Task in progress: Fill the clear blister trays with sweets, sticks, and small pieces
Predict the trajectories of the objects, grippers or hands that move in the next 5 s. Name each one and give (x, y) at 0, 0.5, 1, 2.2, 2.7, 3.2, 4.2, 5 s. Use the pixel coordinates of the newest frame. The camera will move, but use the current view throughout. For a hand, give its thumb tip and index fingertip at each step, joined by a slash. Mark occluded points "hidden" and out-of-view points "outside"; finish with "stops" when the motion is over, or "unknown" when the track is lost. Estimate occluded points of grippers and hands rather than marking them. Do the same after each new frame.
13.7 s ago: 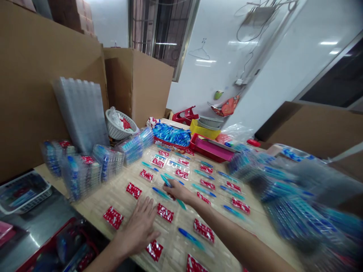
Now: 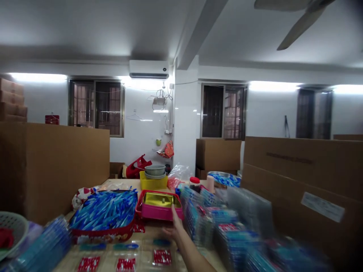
pink tin with gold interior: (161, 206) (164, 208) outside hidden outside outside (157, 214) (157, 214)
right hand: (171, 205)/(170, 215) (174, 208)/(177, 213) outside/(219, 264) unknown

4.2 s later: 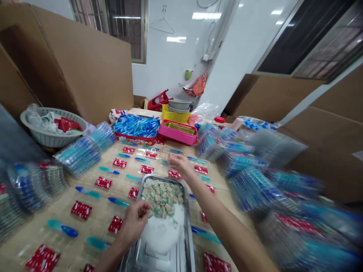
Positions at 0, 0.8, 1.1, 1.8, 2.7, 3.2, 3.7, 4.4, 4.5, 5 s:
small stack of green and tan pieces: hidden (157, 245) (164, 255) (155, 261) (156, 262) (153, 253) (153, 252) (154, 254) (153, 255) (156, 262)
left hand: (150, 213)/(150, 212) (139, 254)/(153, 244) (159, 261)/(166, 251) (156, 271)/(153, 261) (154, 267)/(152, 263) (146, 243)/(144, 244) (153, 250)/(147, 248) (149, 253)/(147, 255) (147, 248)/(144, 251) (149, 263)/(154, 261)
right hand: (170, 155)/(174, 155) (172, 249)/(165, 251) (169, 260)/(167, 259) (158, 266)/(160, 267) (161, 267)/outside (161, 268)/(161, 271) (155, 262)/(162, 256) (155, 265)/(161, 264) (154, 270)/(159, 262) outside/(161, 258)

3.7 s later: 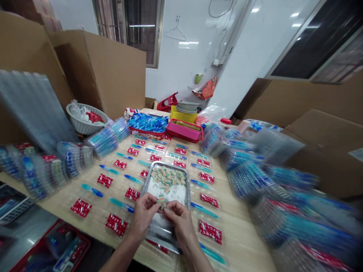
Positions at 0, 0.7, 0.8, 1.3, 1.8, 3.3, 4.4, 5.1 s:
small stack of green and tan pieces: (162, 204) (162, 207) (162, 207) (164, 209) (166, 212) (165, 210) (163, 232) (186, 268)
left hand: (162, 202)/(157, 202) (159, 207)/(157, 208) (157, 204)/(155, 205) (159, 209)/(163, 208) (164, 212)/(163, 211) (159, 216)/(157, 216) (159, 237)/(164, 236) outside
right hand: (164, 208)/(168, 209) (163, 212)/(167, 212) (162, 213)/(166, 210) (164, 213)/(168, 208) (168, 216)/(169, 212) (174, 214)/(173, 213) (170, 237)/(166, 237) outside

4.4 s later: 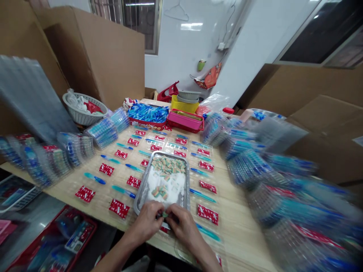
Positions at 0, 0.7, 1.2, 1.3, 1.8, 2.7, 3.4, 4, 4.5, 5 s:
small stack of green and tan pieces: (163, 215) (184, 244) (184, 247) (184, 247) (185, 241) (186, 244) stops
small bunch of green and tan pieces: hidden hidden hidden hidden hidden (162, 190) (162, 190) (165, 195) (165, 193) (161, 202)
left hand: (159, 219)/(164, 218) (175, 259)/(180, 267) unknown
right hand: (170, 219)/(166, 219) (192, 250)/(194, 251) (193, 250)/(186, 256) (192, 248)/(185, 254) (191, 245)/(185, 250) (170, 193)/(164, 191) (167, 193)/(167, 192) (170, 197)/(171, 196) (173, 194)/(175, 193) (165, 205)/(166, 204)

